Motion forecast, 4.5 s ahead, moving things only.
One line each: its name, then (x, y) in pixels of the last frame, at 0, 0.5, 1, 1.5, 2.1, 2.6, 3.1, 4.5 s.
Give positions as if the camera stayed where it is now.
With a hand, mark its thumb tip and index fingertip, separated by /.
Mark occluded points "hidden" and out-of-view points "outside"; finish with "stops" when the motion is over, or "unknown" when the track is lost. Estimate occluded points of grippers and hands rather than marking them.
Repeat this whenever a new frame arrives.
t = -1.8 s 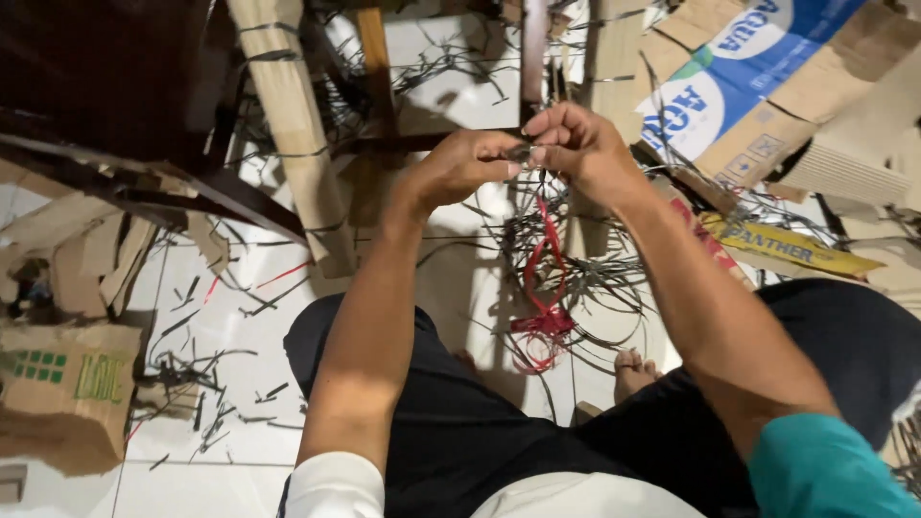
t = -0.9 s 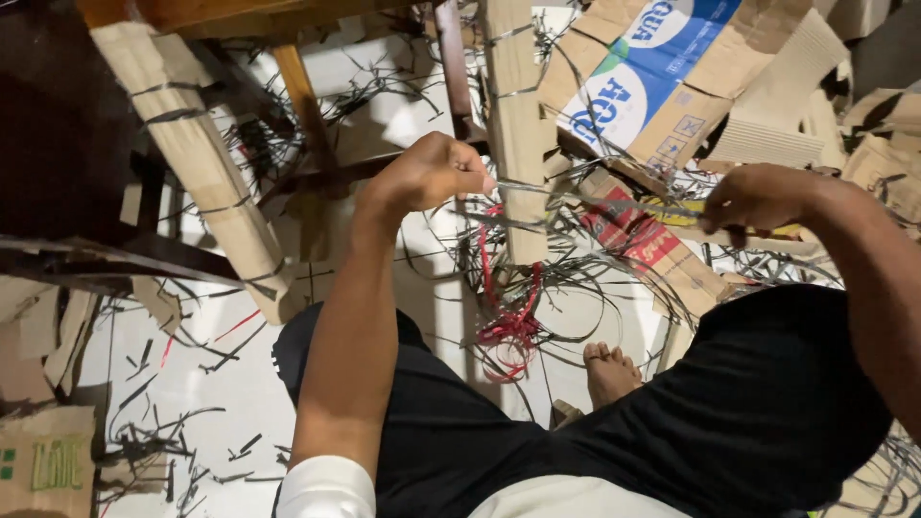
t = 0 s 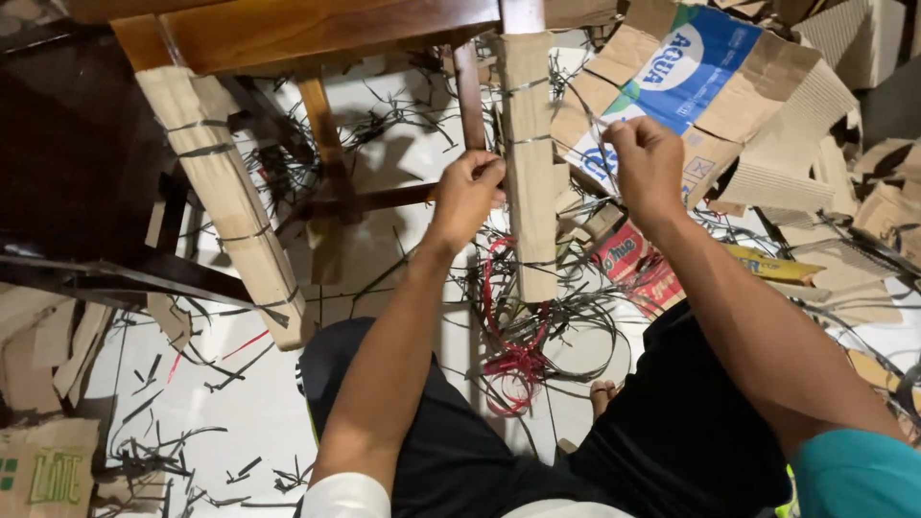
black plastic tying string: (604, 155) (557, 164) (554, 168) (555, 175) (533, 192) (513, 188) (520, 198) (539, 188)
left hand: (499, 168)/(502, 166) (502, 174)/(506, 186) (480, 168)/(495, 181) (520, 196)/(530, 214) (513, 180)/(515, 202) (514, 195)/(516, 214) (508, 205)/(512, 211) (532, 186)/(535, 179)
right hand: (602, 132)/(592, 145) (534, 184)/(521, 183) (551, 179)/(548, 193) (563, 186)/(557, 206) (541, 233)/(540, 250) (516, 196)/(515, 191) (526, 176)/(531, 184) (545, 195)/(543, 207)

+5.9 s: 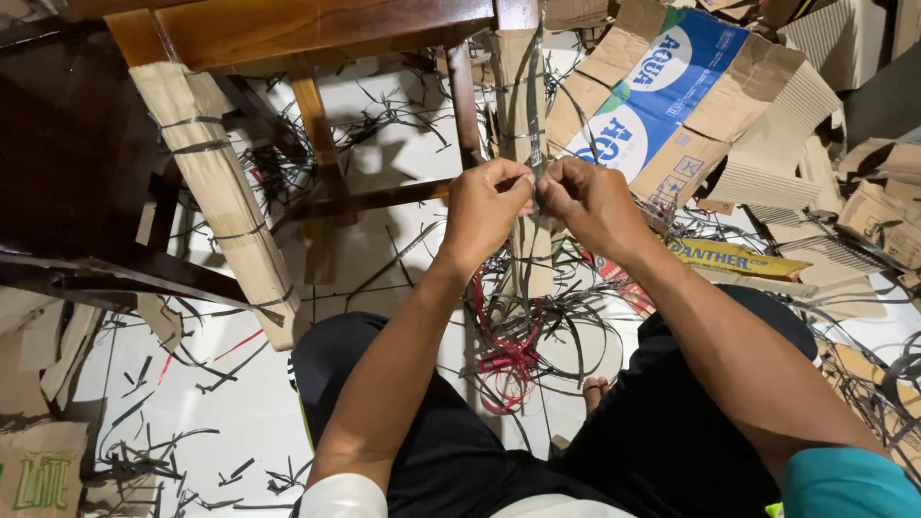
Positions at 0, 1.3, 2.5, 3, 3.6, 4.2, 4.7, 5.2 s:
black plastic tying string: (537, 176) (532, 169) (537, 170) (527, 160) (541, 162) (557, 162) (539, 188) (533, 212)
left hand: (529, 181)/(532, 177) (527, 175)/(531, 173) (532, 168)/(526, 169) (461, 127)/(465, 106) (449, 114)/(455, 109) (466, 111)/(476, 112) (525, 141)/(534, 140) (493, 125)/(499, 111)
right hand: (536, 191)/(539, 201) (539, 182)/(536, 198) (546, 176)/(544, 193) (567, 188)/(568, 194) (617, 199)/(628, 202) (638, 204)/(640, 204) (552, 190)/(545, 210) (618, 162)/(637, 120)

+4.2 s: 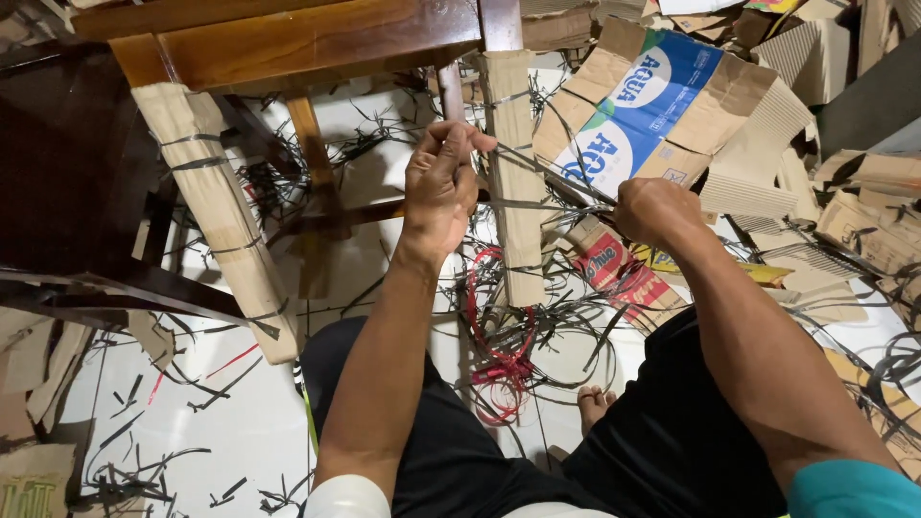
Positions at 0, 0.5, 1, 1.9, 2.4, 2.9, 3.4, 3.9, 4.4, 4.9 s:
black plastic tying string: (544, 174) (527, 199) (522, 222) (539, 169) (539, 168) (539, 179) (519, 211) (505, 241) (503, 253) (501, 255)
left hand: (456, 127)/(465, 128) (513, 155)/(521, 153) (482, 140)/(487, 126) (487, 176)/(491, 181) (468, 179)/(470, 183) (483, 178)/(491, 195) (503, 203)/(503, 210) (502, 193)/(505, 207) (496, 186)/(503, 201) (488, 181)/(497, 196)
right hand: (624, 214)/(626, 214) (539, 200)/(533, 219) (602, 174)/(618, 134) (533, 175)/(525, 180) (531, 182)/(533, 197) (542, 191)/(541, 203) (516, 249)/(518, 269) (545, 326)/(550, 327) (521, 267)/(510, 266) (521, 298)/(525, 304)

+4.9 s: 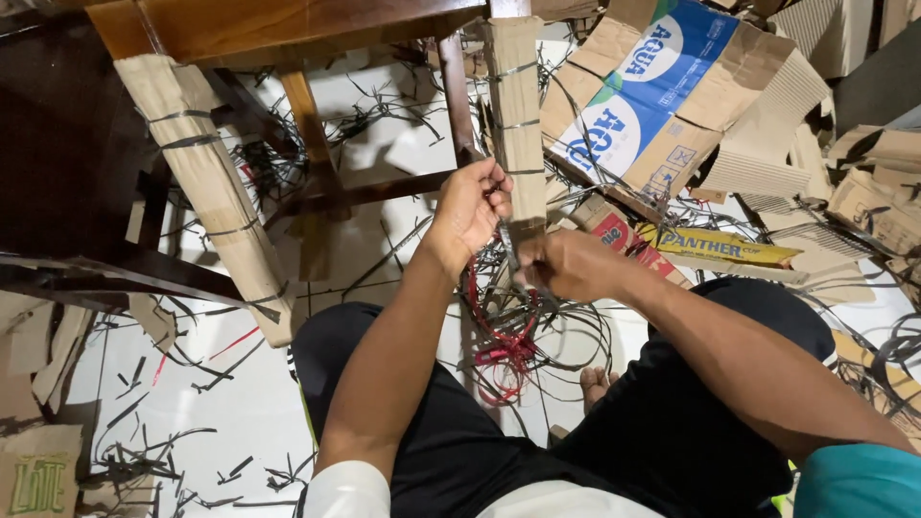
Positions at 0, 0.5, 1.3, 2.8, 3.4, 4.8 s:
black plastic tying string: (507, 237) (530, 177) (518, 172) (518, 157) (524, 160) (499, 171)
left hand: (493, 160)/(502, 175) (511, 185)/(516, 200) (516, 185)/(514, 176) (521, 168)/(499, 158) (500, 171)/(501, 177) (494, 184)/(497, 183)
right hand: (527, 281)/(531, 288) (538, 200)/(528, 199) (524, 155)/(528, 157) (533, 157)/(525, 143) (559, 141)/(558, 158) (513, 177)/(516, 185)

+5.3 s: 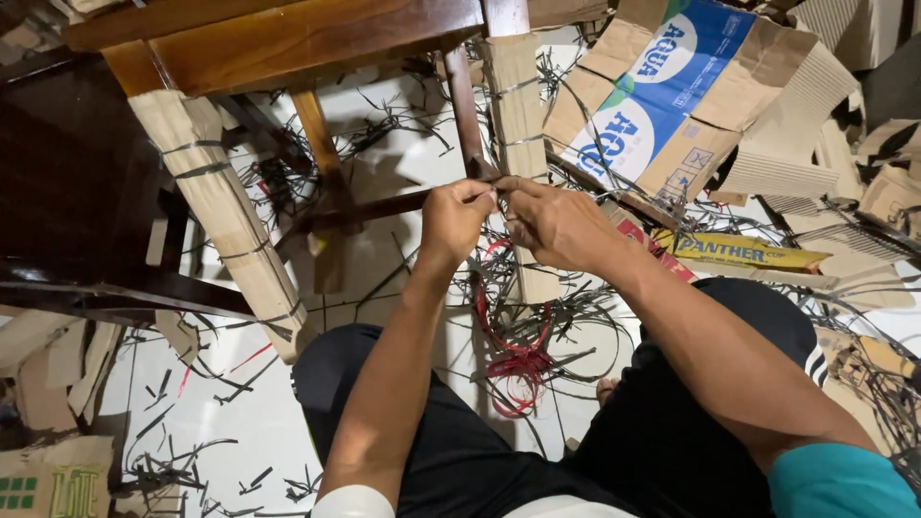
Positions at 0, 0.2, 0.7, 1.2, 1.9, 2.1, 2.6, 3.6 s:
black plastic tying string: (498, 190) (498, 187) (496, 185) (503, 184) (520, 181) (524, 182) (526, 184) (516, 193)
left hand: (495, 198)/(500, 191) (495, 194)/(498, 187) (490, 188)/(488, 179) (498, 191)/(485, 164) (497, 197)/(495, 195) (499, 194)/(500, 195) (505, 193)/(506, 196) (499, 206)/(499, 211)
right hand: (513, 233)/(522, 229) (516, 232)/(523, 229) (515, 227)/(515, 224) (523, 190)/(511, 182) (555, 198)/(558, 189) (566, 204)/(564, 188) (554, 212)/(549, 212) (545, 191)/(548, 210)

